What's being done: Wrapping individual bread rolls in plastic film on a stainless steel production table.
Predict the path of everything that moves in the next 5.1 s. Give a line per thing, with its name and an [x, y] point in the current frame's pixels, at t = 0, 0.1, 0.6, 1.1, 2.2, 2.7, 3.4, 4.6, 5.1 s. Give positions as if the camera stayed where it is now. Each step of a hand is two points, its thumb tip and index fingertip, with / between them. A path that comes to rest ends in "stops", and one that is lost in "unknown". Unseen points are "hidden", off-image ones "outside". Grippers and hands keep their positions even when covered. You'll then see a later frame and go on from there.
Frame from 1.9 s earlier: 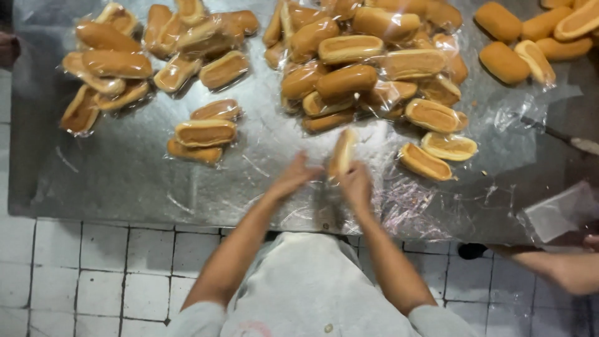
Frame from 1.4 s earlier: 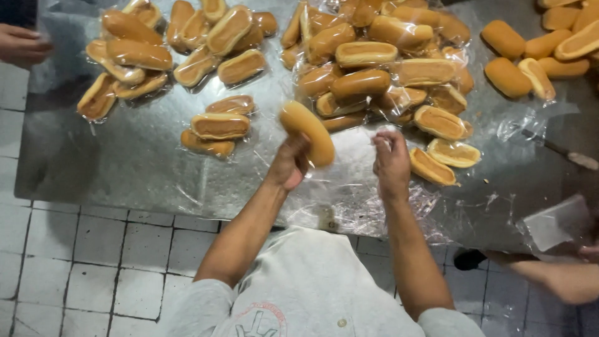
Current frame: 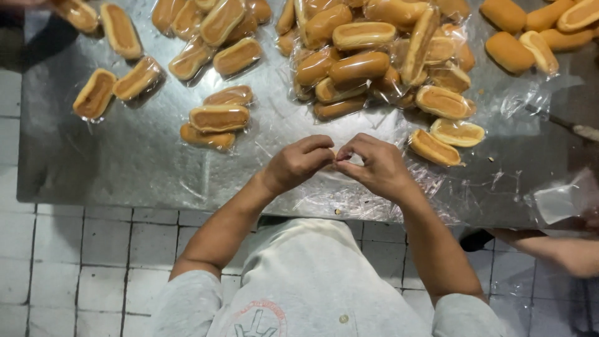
plastic-wrapped bread roll: [323, 171] [325, 176] [331, 158] [322, 154] hidden hidden hidden hidden hidden
plastic-wrapped bread roll: [359, 67] [359, 67] [359, 67] [359, 67] [354, 157] [328, 136] [330, 168] hidden hidden
plastic-wrapped bread roll: hidden hidden hidden hidden hidden [269, 127] [269, 127] [266, 136] [289, 157]
left hand: [335, 157]/[336, 155] [335, 160]/[336, 155] [332, 126]/[328, 130] [307, 162]/[305, 155] [366, 148]/[378, 114] [346, 160]/[346, 161] [332, 130]/[331, 136] [239, 146]/[236, 142] [301, 165]/[295, 134]
right hand: [336, 167]/[340, 162] [335, 172]/[341, 167] [356, 162]/[357, 131] [334, 166]/[335, 166] [373, 142]/[370, 134] [354, 166]/[357, 159] [364, 179]/[362, 139] [287, 141]/[276, 126] [310, 156]/[309, 123]

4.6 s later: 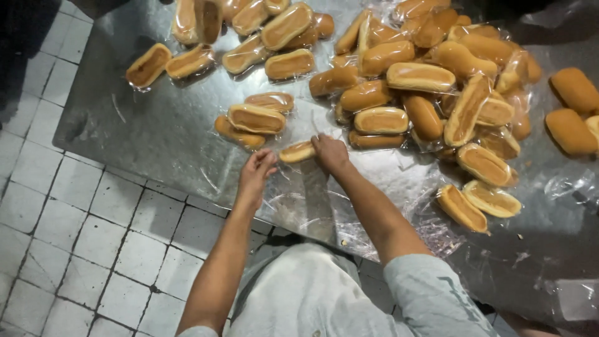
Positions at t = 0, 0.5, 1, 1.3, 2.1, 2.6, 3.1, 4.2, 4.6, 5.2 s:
plastic-wrapped bread roll: [299, 152] [320, 189] [358, 215] [358, 219] [364, 215] [386, 209] [369, 196] [383, 198] [396, 210] [394, 157]
left hand: [270, 155]/[267, 150] [327, 194]/[329, 161] [345, 198]/[350, 178] [353, 212]/[367, 177] [359, 219]/[377, 191] [368, 206]/[368, 195] [364, 186]/[365, 178] [376, 193]/[386, 181] [383, 183]/[381, 181] [382, 159]/[377, 157]
right hand: [316, 160]/[310, 142] [339, 191]/[347, 157] [373, 201]/[374, 199] [402, 216]/[416, 200] [369, 217]/[364, 206] [389, 205]/[390, 200] [382, 198]/[383, 194] [369, 202]/[378, 200] [492, 234]/[496, 233] [405, 179]/[406, 181]

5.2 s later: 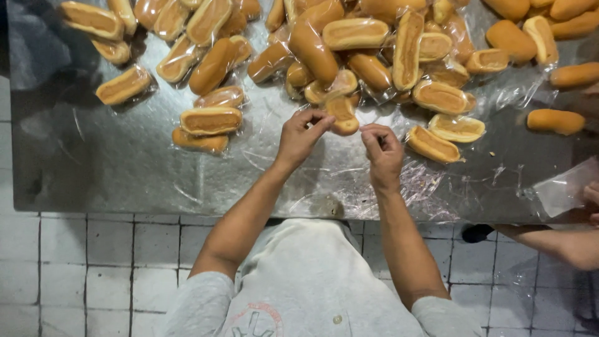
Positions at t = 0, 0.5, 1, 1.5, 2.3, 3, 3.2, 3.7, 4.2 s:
plastic-wrapped bread roll: [341, 113] [339, 146] [322, 155] [266, 117] [159, 44] stops
plastic-wrapped bread roll: [314, 52] [314, 52] [314, 52] [314, 51] [353, 149] [329, 169] [334, 169] [323, 155] [266, 122]
left hand: [335, 120]/[331, 119] [338, 116]/[335, 118] [328, 187]/[330, 163] [241, 127]/[237, 121] [341, 149]/[342, 148] [319, 152]/[319, 151] [334, 131]/[331, 133] [317, 170]/[313, 159] [245, 118]/[232, 113]
right hand: [363, 132]/[365, 134] [367, 126]/[371, 125] [336, 167]/[335, 168] [331, 68]/[333, 67] [371, 167]/[374, 163] [449, 155]/[439, 147] [372, 177]/[372, 138] [334, 173]/[334, 174] [406, 82]/[407, 91]

